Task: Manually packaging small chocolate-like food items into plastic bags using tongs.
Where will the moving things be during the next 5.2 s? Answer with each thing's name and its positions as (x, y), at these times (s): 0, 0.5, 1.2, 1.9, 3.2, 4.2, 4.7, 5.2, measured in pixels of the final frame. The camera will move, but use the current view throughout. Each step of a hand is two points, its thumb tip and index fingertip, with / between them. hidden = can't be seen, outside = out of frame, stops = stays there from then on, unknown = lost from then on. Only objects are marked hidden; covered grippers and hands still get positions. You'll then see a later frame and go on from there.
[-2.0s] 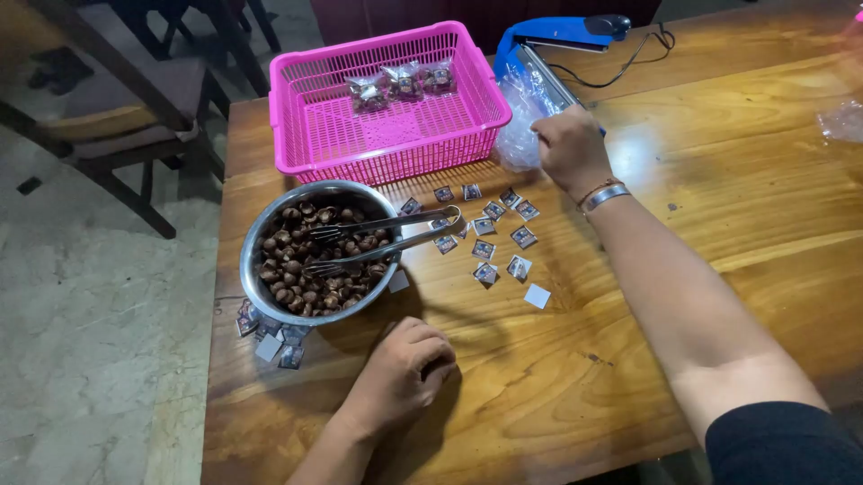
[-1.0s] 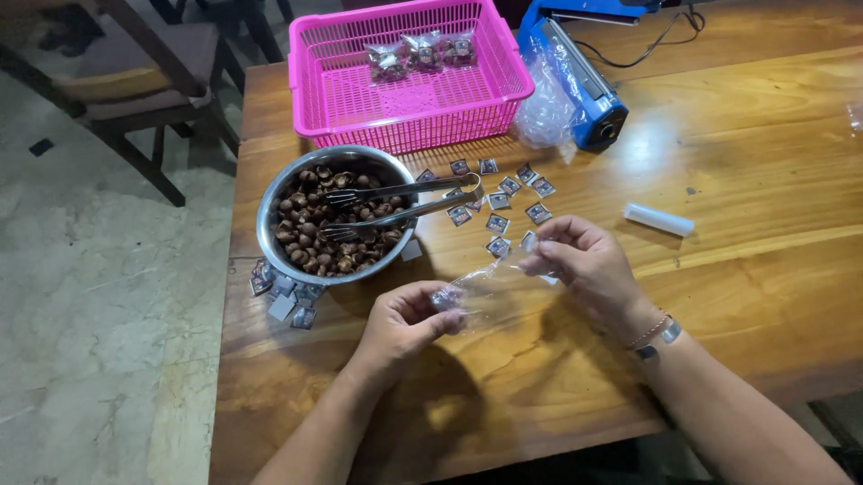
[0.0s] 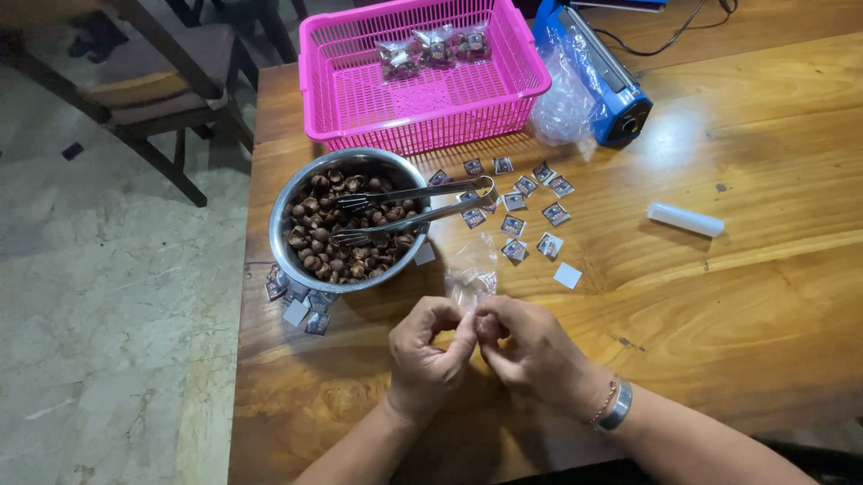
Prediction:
small clear plastic bag: (472, 279) (475, 309) (483, 310) (480, 306) (468, 294) (472, 332) (459, 324) (435, 294)
left hand: (470, 316)/(464, 326) (476, 321)/(462, 331) (464, 342)/(481, 308) (451, 334)/(470, 307) (449, 327)/(461, 298) (476, 365)/(481, 281) (475, 352)/(472, 293) (447, 317)/(436, 271)
right hand: (485, 338)/(478, 318) (486, 332)/(501, 343) (489, 331)/(514, 340) (492, 312)/(504, 299) (486, 304)/(487, 307) (481, 301)/(476, 302) (464, 339)/(480, 344) (451, 245)/(433, 236)

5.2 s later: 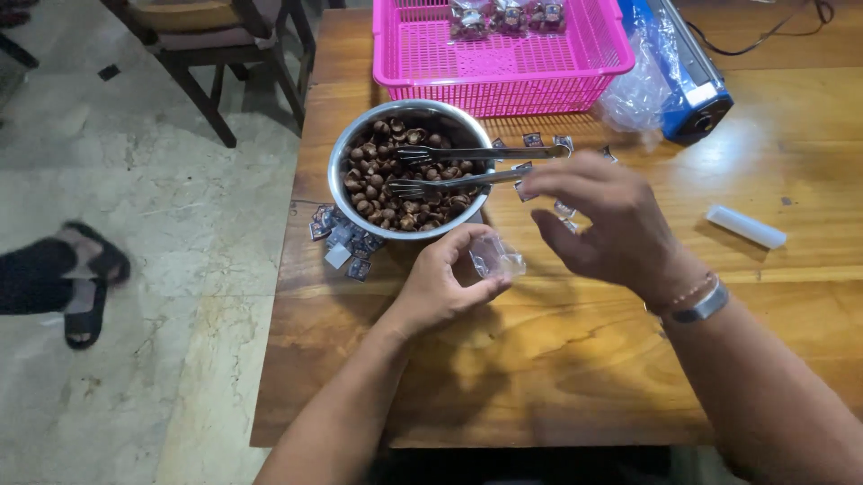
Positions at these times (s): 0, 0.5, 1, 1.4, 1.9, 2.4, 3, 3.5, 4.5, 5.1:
small clear plastic bag: (495, 259) (483, 247) (469, 237) (389, 214) (382, 204) (346, 198) (347, 194) (356, 190) (324, 192) (349, 191)
metal tongs: (479, 166) (466, 134) (461, 142) (492, 120) (497, 138) (479, 114) (467, 156) (479, 136) (456, 150) (482, 129)
left hand: (505, 282)/(499, 236) (503, 272)/(496, 227) (485, 257)/(471, 215) (417, 219)/(380, 189) (411, 203)/(369, 170) (376, 197)/(329, 171) (375, 191)/(324, 164) (387, 194)/(341, 165) (352, 191)/(307, 166) (379, 191)/(334, 161)
right hand: (531, 208)/(517, 195) (484, 157)/(480, 132) (470, 144)/(482, 146) (525, 127)/(510, 110) (535, 152)/(506, 121) (502, 133)/(494, 105) (475, 168)/(479, 161) (503, 145)/(497, 130) (462, 168)/(457, 142) (509, 140)/(501, 124)

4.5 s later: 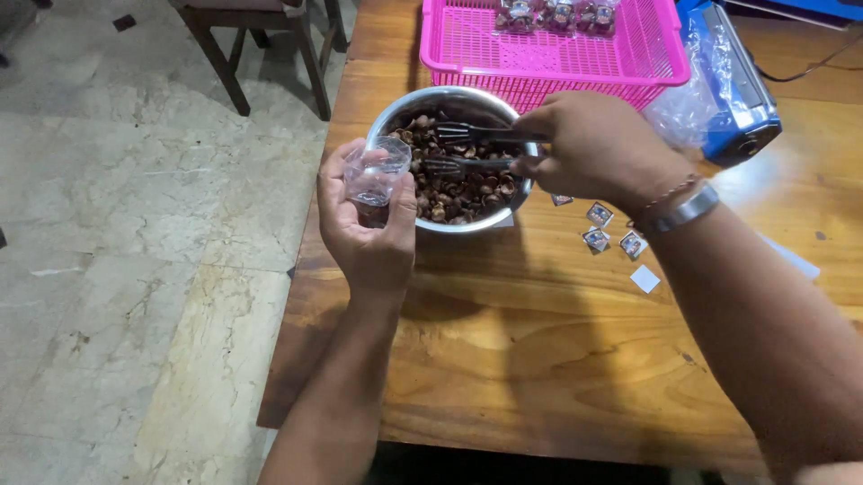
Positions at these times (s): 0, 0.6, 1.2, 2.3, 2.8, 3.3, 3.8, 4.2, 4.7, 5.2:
small clear plastic bag: (376, 176) (399, 178) (403, 187) (398, 178) (405, 188) (389, 179) (390, 175) (391, 175) (392, 186) (379, 174)
metal tongs: (502, 148) (535, 130) (518, 138) (523, 139) (526, 140) (524, 108) (492, 150) (507, 141) (506, 142) (495, 126)
left hand: (405, 179)/(362, 147) (431, 181)/(388, 145) (437, 181)/(396, 143) (430, 181)/(391, 145) (440, 184)/(398, 145) (419, 179)/(377, 144) (419, 175)/(379, 140) (425, 176)/(380, 139) (427, 177)/(384, 139) (406, 172)/(365, 137)
right hand: (512, 168)/(507, 141) (571, 145)/(562, 127) (563, 157)/(542, 125) (537, 149)/(540, 145) (574, 154)/(555, 129) (545, 124)/(543, 109) (497, 165)/(518, 161) (534, 151)/(527, 147) (541, 159)/(525, 134) (497, 143)/(502, 133)

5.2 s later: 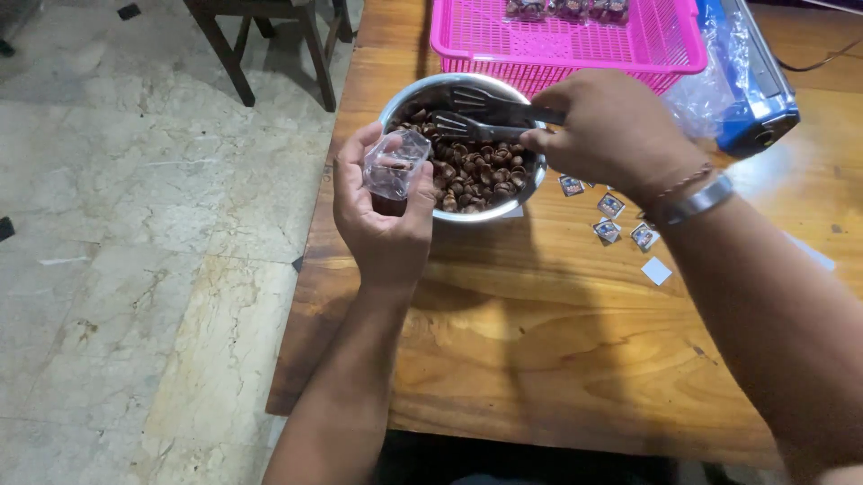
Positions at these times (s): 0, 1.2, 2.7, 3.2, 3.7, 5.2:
small clear plastic bag: (395, 170) (401, 167) (418, 185) (396, 202) (555, 241) (583, 298)
metal tongs: (514, 120) (507, 149) (519, 153) (503, 136) (521, 139) (521, 139)
left hand: (423, 168)/(381, 131) (430, 169)/(390, 133) (449, 183)/(410, 131) (382, 197)/(399, 122) (531, 255)/(538, 188) (584, 283)/(586, 282)
right hand: (516, 138)/(519, 127) (530, 167)/(529, 162) (554, 166)/(535, 147) (512, 160)/(533, 138) (532, 269)/(533, 224) (589, 290)/(579, 275)

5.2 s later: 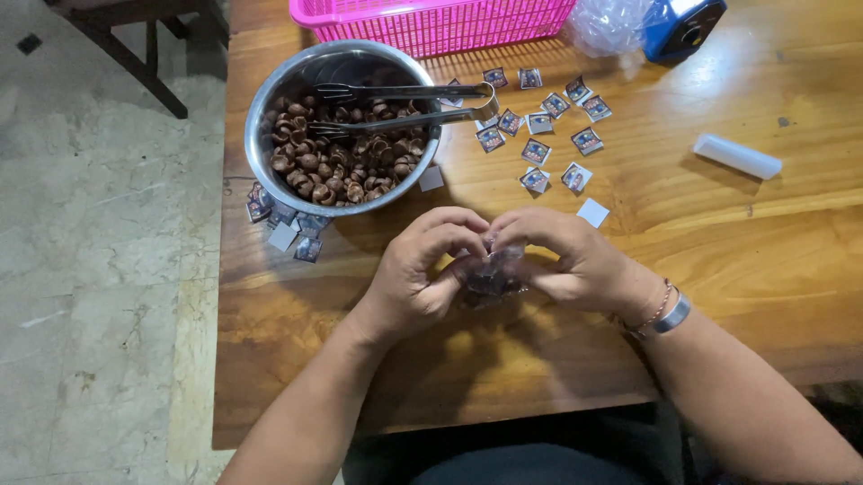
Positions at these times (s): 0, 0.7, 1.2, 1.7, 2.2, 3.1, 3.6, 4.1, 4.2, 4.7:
small clear plastic bag: (492, 272) (487, 251) (479, 243) (454, 230) (440, 235) (312, 185) (299, 190) (237, 172) stops
metal tongs: (409, 108) (409, 108) (409, 108) (409, 108) (394, 109) (455, 64) (450, 96) (413, 117) (405, 127) (401, 127)
left hand: (486, 257)/(487, 256) (489, 286)/(478, 197) (480, 253)/(484, 216) (487, 262)/(444, 188) (480, 265)/(442, 192) (355, 195)/(275, 153) (339, 187)/(272, 148) (281, 174)/(223, 147) (284, 172)/(223, 147) (283, 173)/(232, 150)
right hand: (501, 260)/(486, 247) (503, 245)/(501, 250) (494, 234)/(494, 241) (470, 268)/(458, 248) (407, 153)/(417, 98) (500, 80)/(483, 62) (510, 112)/(474, 60) (423, 133)/(429, 120) (416, 144)/(432, 131) (424, 132)/(435, 128)

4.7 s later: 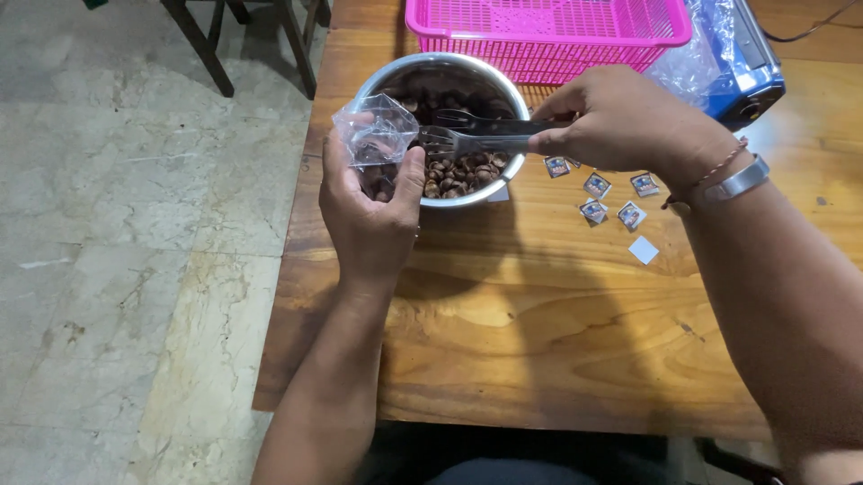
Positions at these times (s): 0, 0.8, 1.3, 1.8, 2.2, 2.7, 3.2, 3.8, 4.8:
small clear plastic bag: (376, 143) (385, 141) (401, 146) (403, 148) (471, 191) (556, 268) (575, 275) (570, 279) (567, 286)
metal tongs: (503, 136) (499, 146) (566, 77) (555, 84) (501, 140) (508, 145) stops
left hand: (416, 152)/(375, 124) (424, 151)/(386, 122) (436, 161)/(386, 121) (439, 160)/(391, 121) (507, 212)/(462, 152) (591, 293)/(573, 239) (580, 301)/(578, 248) (567, 280)/(569, 258) (557, 285)/(562, 265)
right hand: (533, 143)/(537, 143) (521, 147)/(529, 161) (639, 84)/(614, 74) (621, 102)/(591, 76) (504, 163)/(517, 123) (589, 295)/(574, 256) (594, 270)/(585, 267) (586, 273)/(580, 270) (586, 281)/(588, 283)

